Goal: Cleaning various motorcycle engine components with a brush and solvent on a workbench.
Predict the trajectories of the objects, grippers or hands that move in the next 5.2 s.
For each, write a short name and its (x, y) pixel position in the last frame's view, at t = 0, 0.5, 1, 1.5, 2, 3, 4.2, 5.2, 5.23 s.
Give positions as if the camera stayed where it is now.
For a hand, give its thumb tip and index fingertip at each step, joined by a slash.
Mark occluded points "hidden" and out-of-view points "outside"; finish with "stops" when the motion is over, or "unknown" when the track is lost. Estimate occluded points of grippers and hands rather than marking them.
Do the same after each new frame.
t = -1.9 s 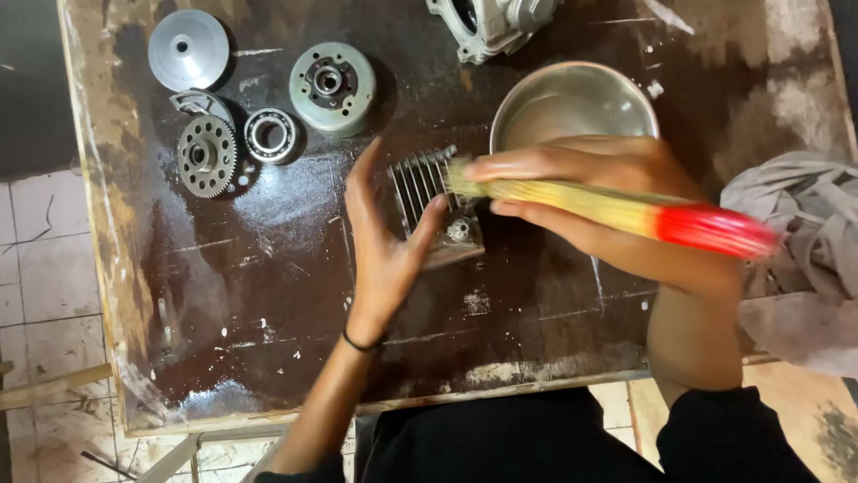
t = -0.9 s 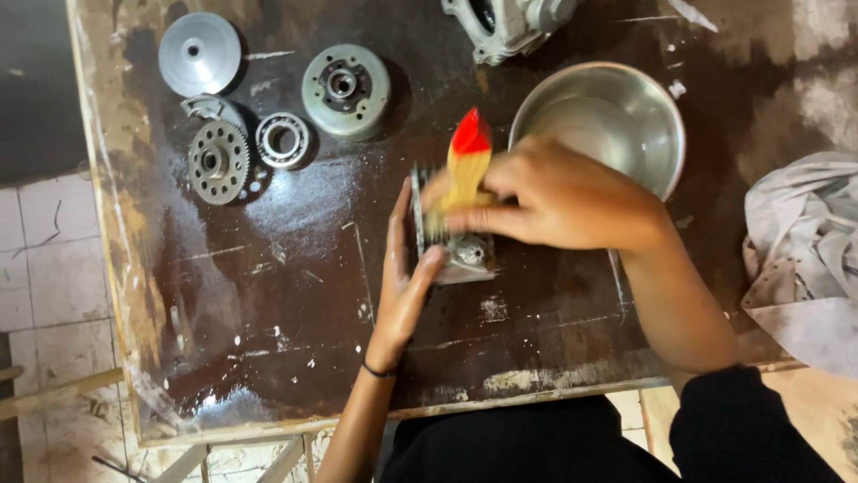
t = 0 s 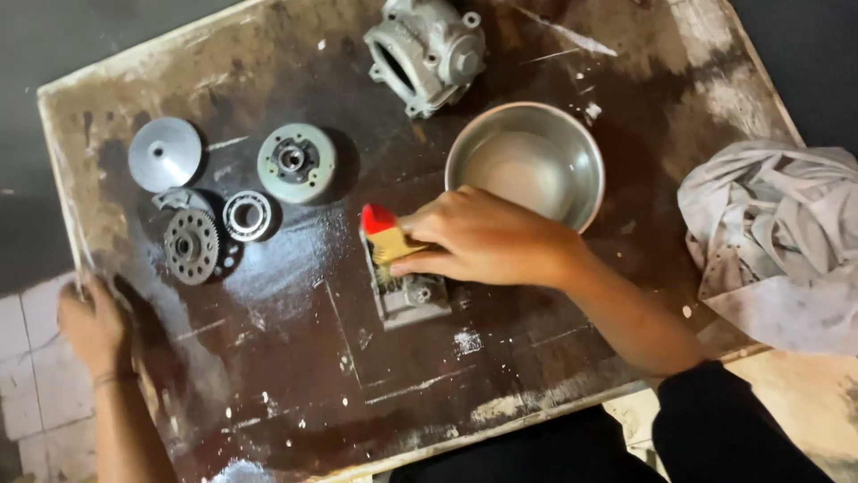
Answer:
yellow paintbrush with red tip: (386, 244) (413, 265) (415, 227) (435, 248) (448, 242) (466, 256) (494, 284) (464, 269) (462, 277)
left hand: (94, 284)/(83, 290) (98, 213)/(98, 244) (107, 212)/(108, 239) (108, 213)/(108, 239) (112, 214)/(110, 240) (109, 211)/(109, 236) (106, 221)/(111, 246) (265, 451)/(249, 356) (291, 470)/(277, 377)
right hand: (398, 271)/(420, 257) (416, 300)/(405, 296) (404, 260)/(391, 244) (424, 290)/(410, 281) (434, 283)/(414, 263) (435, 297)/(401, 266) (467, 323)/(431, 311) (446, 307)/(425, 286) (446, 306)/(427, 286)

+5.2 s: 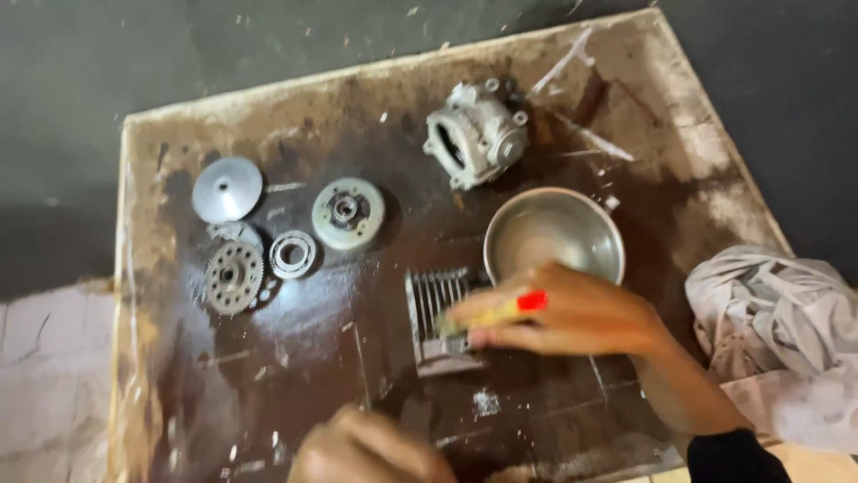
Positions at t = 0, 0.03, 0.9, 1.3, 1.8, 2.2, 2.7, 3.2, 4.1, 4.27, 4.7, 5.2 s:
yellow paintbrush with red tip: (492, 315) (490, 322) (489, 309) (503, 294) (490, 297) (468, 302) (472, 360) (483, 381) (466, 350) (460, 337) (464, 353) (476, 373)
left hand: (384, 440)/(366, 356) (400, 463)/(384, 379) (456, 381)/(433, 253) (439, 408)/(404, 285) (458, 394)/(411, 291) (454, 398)/(410, 294) (455, 394)/(413, 293) (455, 397)/(415, 292) (451, 400)/(414, 293) (453, 396)/(412, 293) stops
right hand: (475, 349)/(452, 329) (475, 348)/(454, 330) (475, 339)/(452, 320) (471, 325)/(456, 299) (468, 340)/(453, 328) (453, 338)/(437, 325) (462, 368)/(428, 343) (466, 392)/(429, 371) (448, 356)/(422, 343) (451, 345)/(419, 324) (446, 339)/(414, 319) (460, 380)/(422, 358)

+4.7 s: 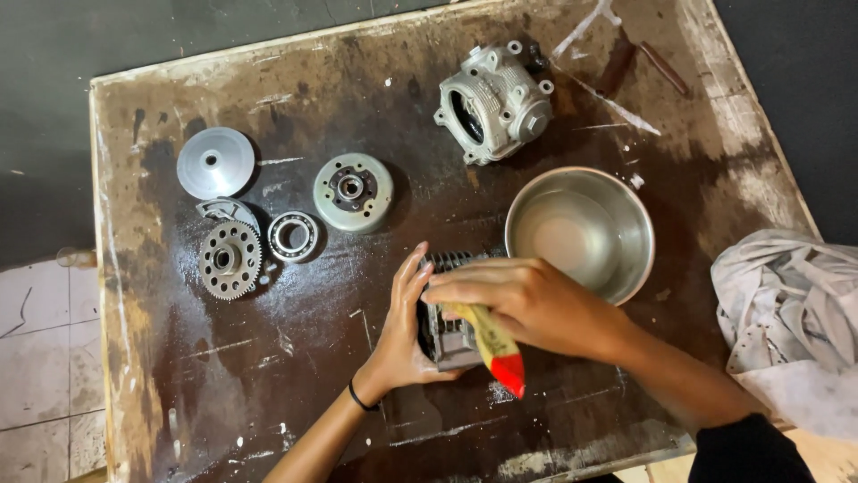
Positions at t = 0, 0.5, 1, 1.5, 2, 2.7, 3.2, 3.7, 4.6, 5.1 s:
yellow paintbrush with red tip: (485, 333) (498, 355) (484, 337) (490, 344) (489, 336) (488, 333) (496, 343) (488, 348) (496, 356) (493, 342)
right hand: (465, 317)/(432, 296) (480, 361)/(441, 338) (470, 312)/(432, 288) (476, 347)/(438, 321) (471, 320)/(431, 300) (476, 316)/(435, 290) (477, 349)/(441, 327) (468, 330)/(429, 306) (475, 351)/(430, 325) (467, 338)/(433, 322)

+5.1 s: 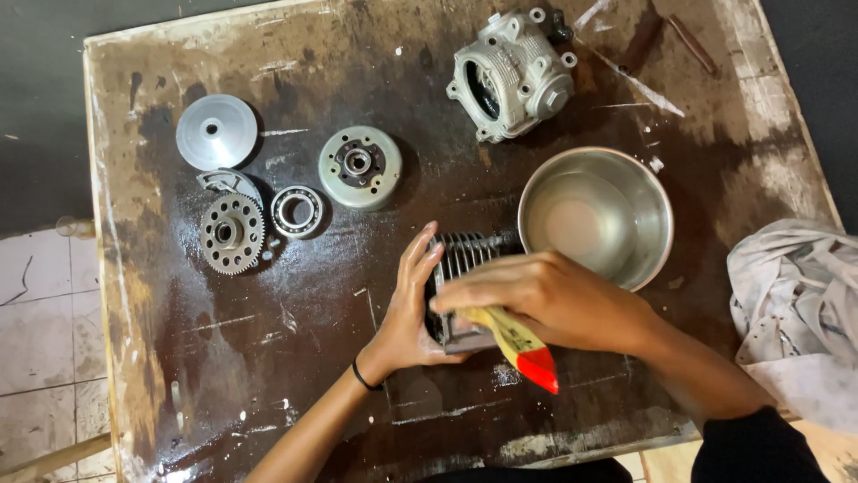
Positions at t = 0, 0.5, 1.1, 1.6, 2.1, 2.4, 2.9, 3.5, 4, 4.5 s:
yellow paintbrush with red tip: (503, 331) (494, 330) (498, 320) (496, 342) (503, 326) (513, 346) (505, 316) (510, 330) (506, 318) (498, 323)
right hand: (475, 325)/(441, 309) (474, 309)/(437, 285) (480, 326)/(442, 301) (480, 309)/(435, 288) (480, 334)/(445, 313) (489, 347)/(449, 324) (495, 311)/(447, 295) (490, 333)/(445, 318) (487, 323)/(447, 301) (472, 301)/(440, 278)

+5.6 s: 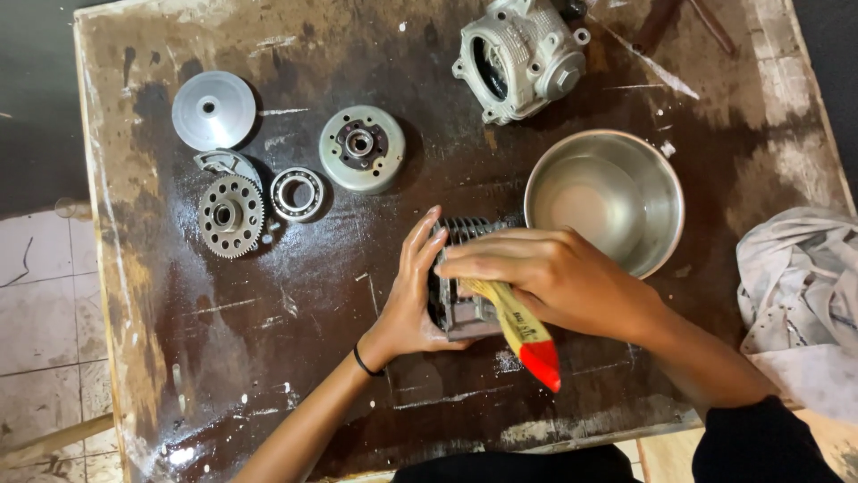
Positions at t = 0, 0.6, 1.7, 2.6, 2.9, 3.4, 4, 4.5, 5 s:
yellow paintbrush with red tip: (509, 315) (512, 314) (516, 322) (554, 293) (526, 295) (524, 362) outside (582, 410) (520, 305)
finned engine cylinder block: (471, 278) (471, 276) (471, 277) (474, 275) (473, 276) (463, 295) (479, 367) (483, 358) (465, 272)
left hand: (478, 342)/(443, 230) (478, 346)/(442, 231) (479, 344)/(443, 232) (480, 343)/(444, 228) (449, 338)/(435, 211) (452, 359)/(416, 222) (469, 436)/(443, 344) (450, 409)/(452, 303) (467, 333)/(421, 216)
right hand: (484, 294)/(446, 269) (492, 319)/(450, 300) (477, 300)/(447, 276) (509, 321)/(480, 301) (522, 308)/(483, 292) (508, 351)/(468, 340) (568, 450)/(527, 453) (528, 401)/(491, 387) (503, 345)/(471, 331)

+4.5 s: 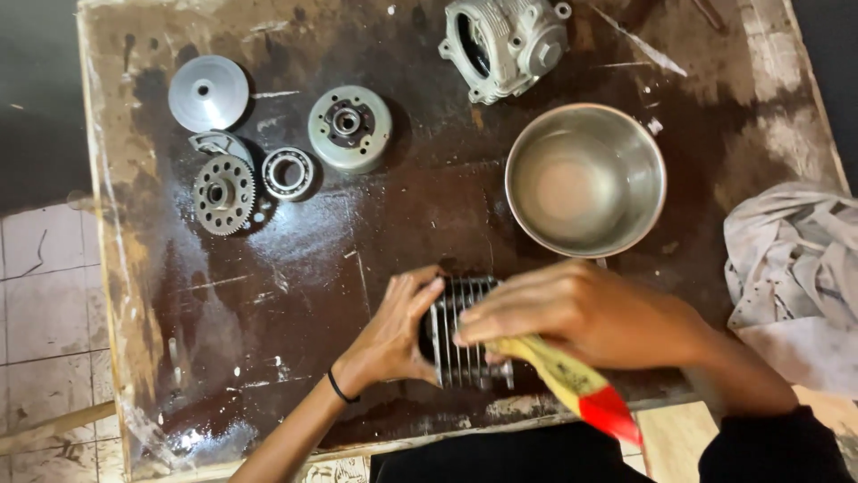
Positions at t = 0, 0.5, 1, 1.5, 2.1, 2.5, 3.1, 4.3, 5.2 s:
yellow paintbrush with red tip: (550, 365) (494, 267) (485, 303) (589, 155) (569, 269) (490, 296) (505, 314) (511, 267) (515, 276)
finned engine cylinder block: (469, 331) (447, 241) (455, 236) (455, 236) (451, 230) (455, 230) (462, 226) (455, 229) (456, 230)
left hand: (442, 388)/(441, 280) (455, 309)/(409, 193) (409, 288)/(400, 191) (399, 146)/(452, 161) (402, 153)/(468, 174) (408, 161)/(466, 181) (410, 161)/(464, 181) (408, 163)/(463, 183) (410, 168)/(462, 182)
right hand: (501, 358)/(464, 342) (477, 304)/(447, 292) (468, 273)/(424, 275) (563, 178)/(550, 154) (526, 284)/(485, 264) (473, 276)/(431, 270) (489, 328)/(449, 319) (470, 266)/(434, 237) (470, 273)/(437, 249)

